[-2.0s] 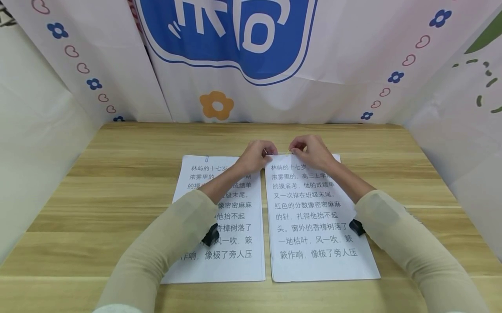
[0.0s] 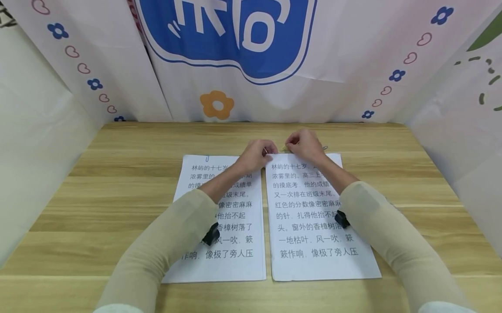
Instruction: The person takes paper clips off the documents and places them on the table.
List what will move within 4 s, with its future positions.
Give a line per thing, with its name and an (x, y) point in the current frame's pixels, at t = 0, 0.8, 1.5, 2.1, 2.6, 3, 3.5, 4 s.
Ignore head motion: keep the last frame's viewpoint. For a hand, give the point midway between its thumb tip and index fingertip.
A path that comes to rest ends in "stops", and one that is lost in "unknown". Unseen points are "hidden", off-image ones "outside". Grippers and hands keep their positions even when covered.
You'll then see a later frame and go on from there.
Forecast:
left hand: (267, 157) (267, 157) (268, 154) (266, 153) (256, 159) (247, 159) (234, 158) (223, 158)
right hand: (280, 145) (283, 148) (282, 145) (280, 146) (273, 148) (264, 152) (256, 155) (253, 155)

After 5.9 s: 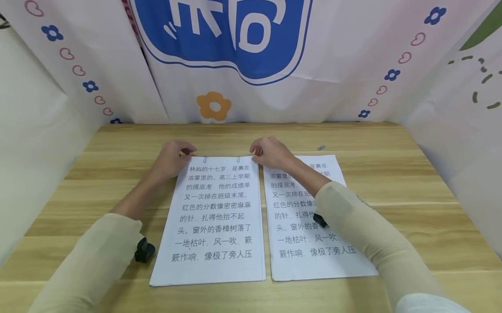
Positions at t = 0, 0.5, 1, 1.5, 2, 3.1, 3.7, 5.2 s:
left hand: (185, 153) (185, 155) (186, 155) (185, 153) (184, 151) (188, 150) (197, 147) (229, 150)

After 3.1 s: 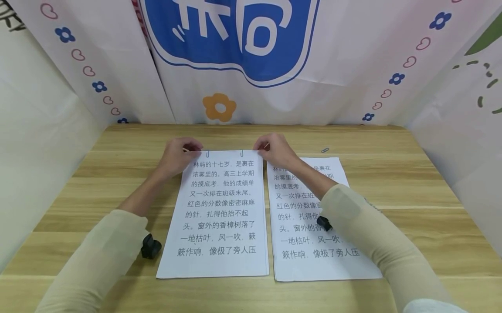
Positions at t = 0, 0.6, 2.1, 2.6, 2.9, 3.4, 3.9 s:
left hand: (194, 150) (202, 147) (234, 151) stops

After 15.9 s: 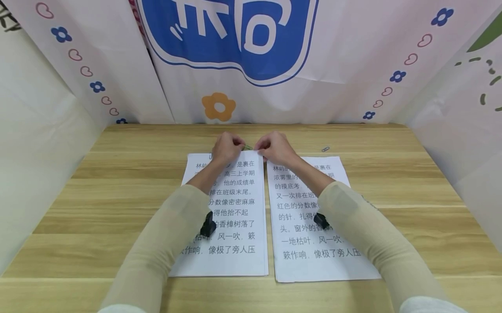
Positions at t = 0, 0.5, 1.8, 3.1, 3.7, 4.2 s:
left hand: (237, 145) (237, 146) (222, 144) (203, 151) stops

